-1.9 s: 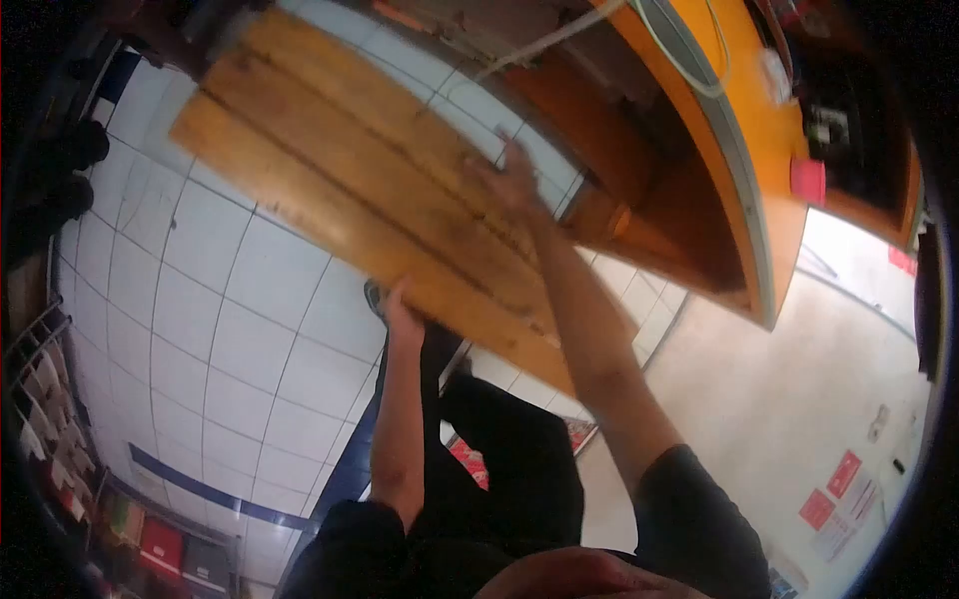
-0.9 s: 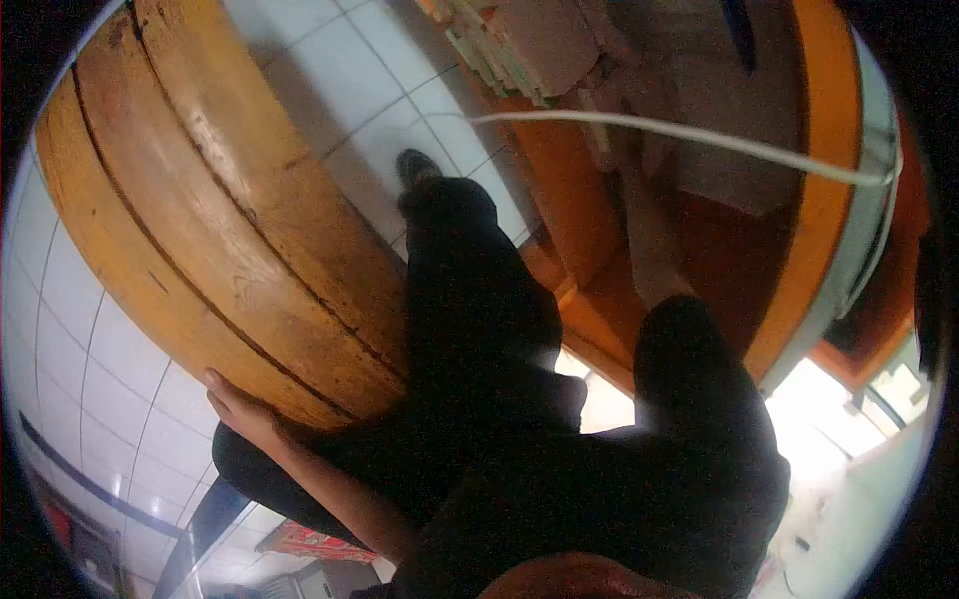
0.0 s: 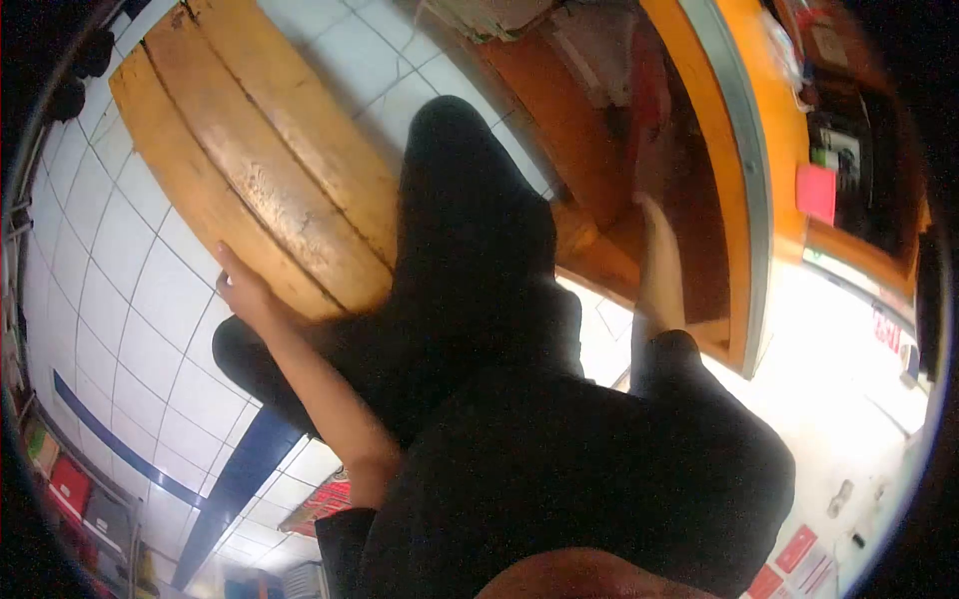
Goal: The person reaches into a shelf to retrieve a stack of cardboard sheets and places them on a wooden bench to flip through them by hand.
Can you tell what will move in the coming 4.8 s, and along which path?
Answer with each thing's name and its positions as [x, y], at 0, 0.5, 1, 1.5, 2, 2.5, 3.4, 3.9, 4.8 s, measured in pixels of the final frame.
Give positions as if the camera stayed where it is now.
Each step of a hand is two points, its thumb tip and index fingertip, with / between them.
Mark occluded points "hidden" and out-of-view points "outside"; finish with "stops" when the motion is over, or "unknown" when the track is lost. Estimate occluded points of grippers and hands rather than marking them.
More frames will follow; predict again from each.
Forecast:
stack of red and white cardboard sheets: [647, 108] [535, 245] [346, 289] [302, 294] [256, 228] [246, 201] [267, 211] [277, 195] [275, 208]
left hand: [222, 239]/[232, 263] [250, 268]/[222, 275] [263, 331]/[272, 305] [255, 352]/[229, 324] [210, 309]/[192, 299] [208, 270]/[204, 260] [279, 270]/[237, 257] [313, 299]/[301, 264] [294, 291]/[290, 260]
right hand: [639, 112]/[658, 105] [574, 288]/[583, 259] [365, 393]/[337, 375] [357, 205]/[396, 143] [329, 178]/[314, 141] [323, 165]/[324, 142] [346, 258]/[307, 239] [338, 252]/[311, 234] [330, 254]/[318, 239]

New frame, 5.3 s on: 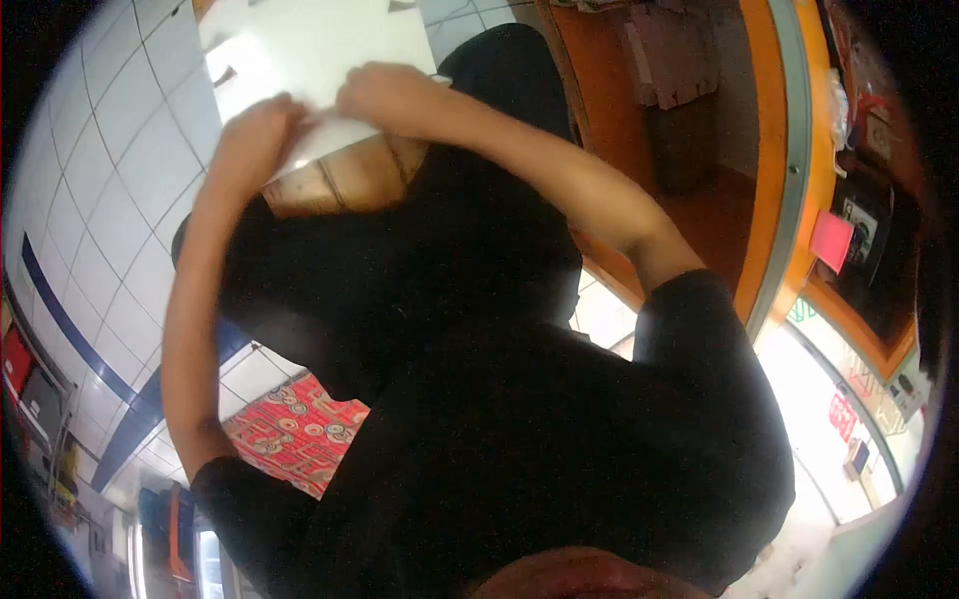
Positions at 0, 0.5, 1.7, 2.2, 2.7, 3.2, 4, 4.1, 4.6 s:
stack of red and white cardboard sheets: [315, 52] [327, 113] [327, 74] [335, 65] [334, 70] [325, 79] [305, 57] stops
left hand: [301, 123]/[299, 108] [298, 102]/[298, 98] [320, 136]/[307, 101] [318, 125]/[242, 116] [314, 129]/[238, 132] [264, 123]/[230, 137] [233, 133]/[229, 129] [235, 133]/[229, 129] [189, 157]/[210, 124]
right hand: [347, 112]/[354, 96] [332, 81]/[348, 71] [351, 130]/[356, 92] [381, 96]/[410, 49] [402, 83]/[445, 56] [399, 72]/[433, 53] [398, 53]/[394, 46] [394, 54]/[393, 47] [414, 35]/[392, 38]

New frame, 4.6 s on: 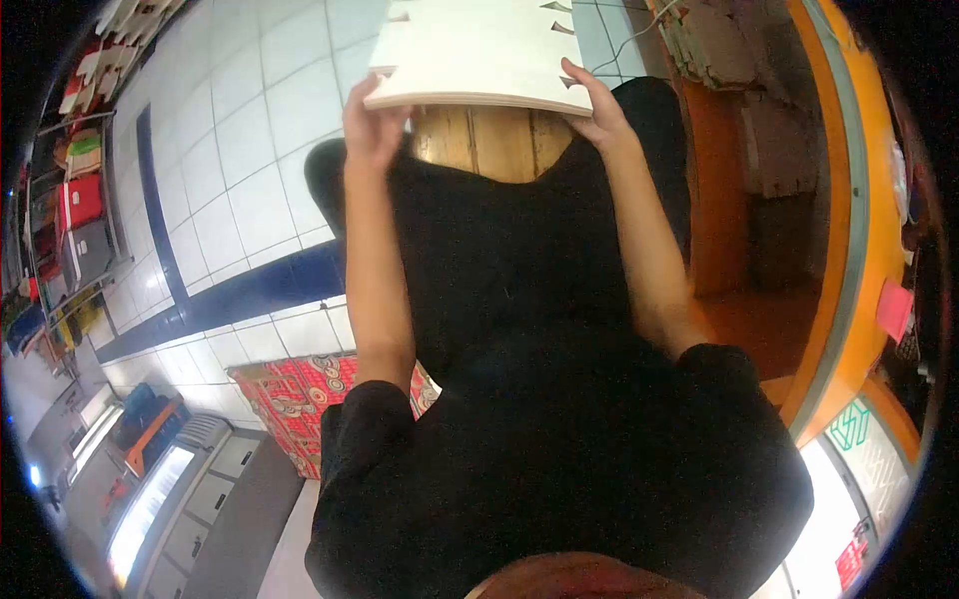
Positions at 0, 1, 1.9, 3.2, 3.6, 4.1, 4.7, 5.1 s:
stack of red and white cardboard sheets: [479, 42] [435, 124] [501, 105] [546, 107] [537, 109] [537, 111] [535, 114] [543, 114]
left hand: [368, 74]/[391, 62] [449, 147]/[385, 90] [469, 113]/[449, 47] [529, 131]/[484, 53] [523, 130]/[478, 50] [522, 132]/[476, 53] [518, 134]/[474, 51] [526, 131]/[471, 52]
right hand: [565, 56]/[546, 57] [499, 207]/[510, 147] [530, 209]/[528, 126] [551, 211]/[554, 123] [547, 212]/[551, 123] [546, 211]/[549, 122] [545, 211]/[547, 125] [548, 183]/[555, 96]

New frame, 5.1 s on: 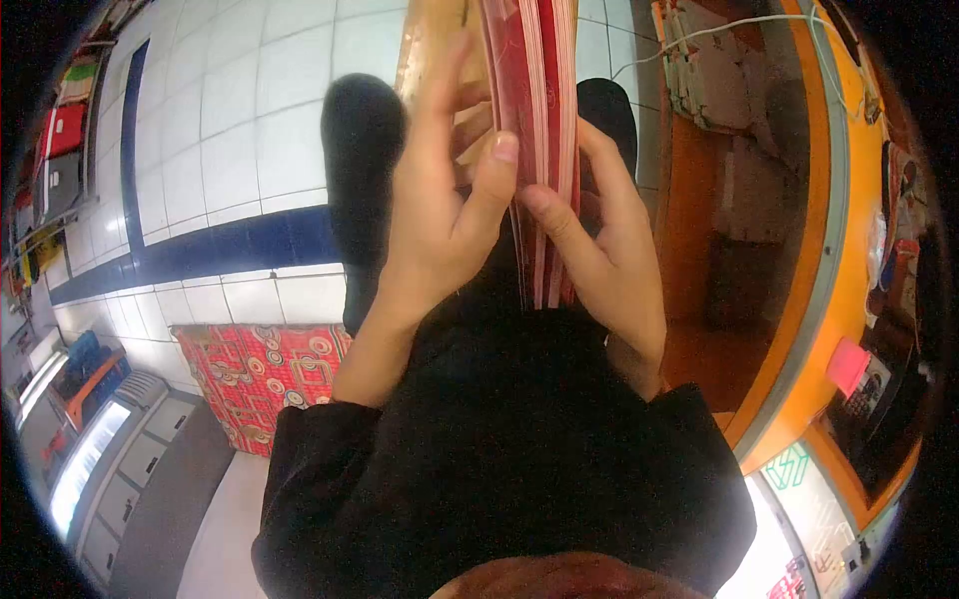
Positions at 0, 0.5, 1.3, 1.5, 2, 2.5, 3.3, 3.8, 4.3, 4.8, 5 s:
left hand: [516, 134]/[480, 45] [525, 144]/[505, 107] [537, 149]/[513, 112] [535, 151]/[511, 114] [533, 150]/[511, 116] [531, 154]/[508, 110] [513, 154]/[500, 111] [540, 166]/[518, 128] stops

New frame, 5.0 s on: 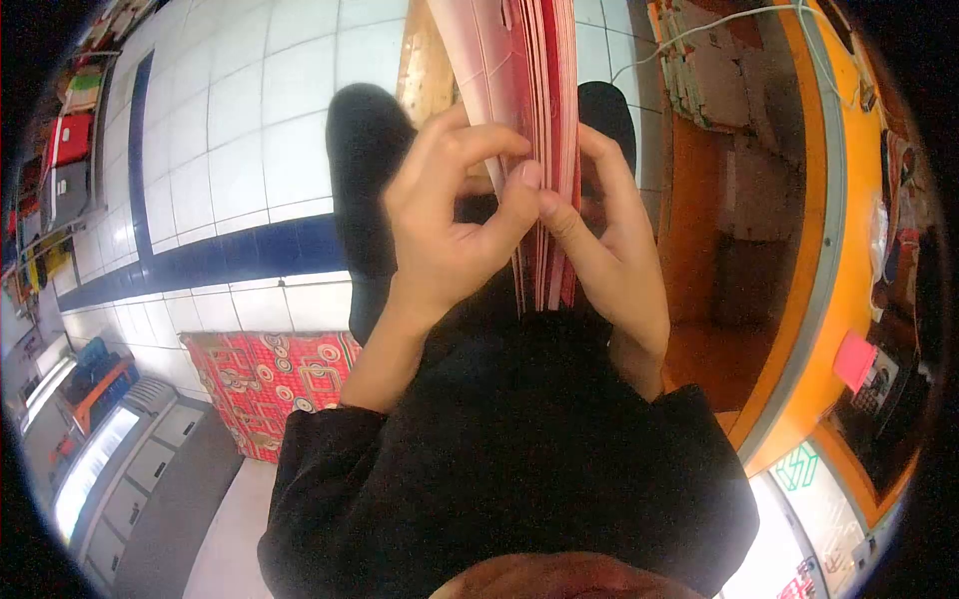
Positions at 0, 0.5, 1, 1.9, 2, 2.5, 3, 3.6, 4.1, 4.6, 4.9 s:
left hand: [527, 163]/[509, 131] [527, 163]/[511, 136] [529, 164]/[507, 137] [537, 169]/[519, 138] [537, 170]/[516, 137] [532, 165]/[513, 136] [533, 166]/[515, 137] [519, 171]/[527, 143] stops

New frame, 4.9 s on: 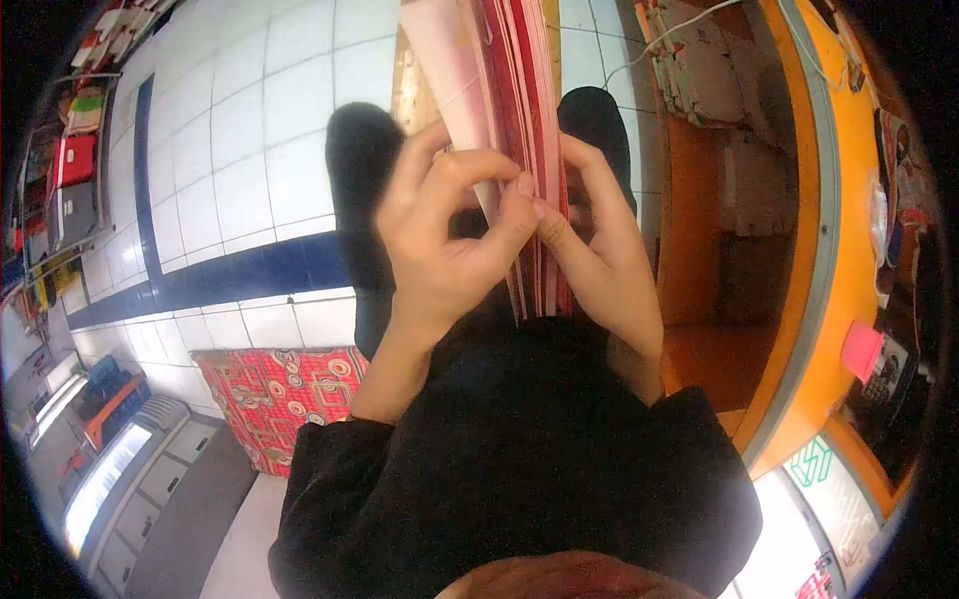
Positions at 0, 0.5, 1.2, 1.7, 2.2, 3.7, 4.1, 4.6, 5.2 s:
left hand: [514, 173]/[500, 156] [520, 174]/[509, 159] [524, 178]/[513, 158] [522, 180]/[515, 161] [506, 181]/[511, 159] [508, 170]/[508, 155] [524, 179]/[513, 159] [530, 175]/[515, 157] [532, 176]/[525, 157]

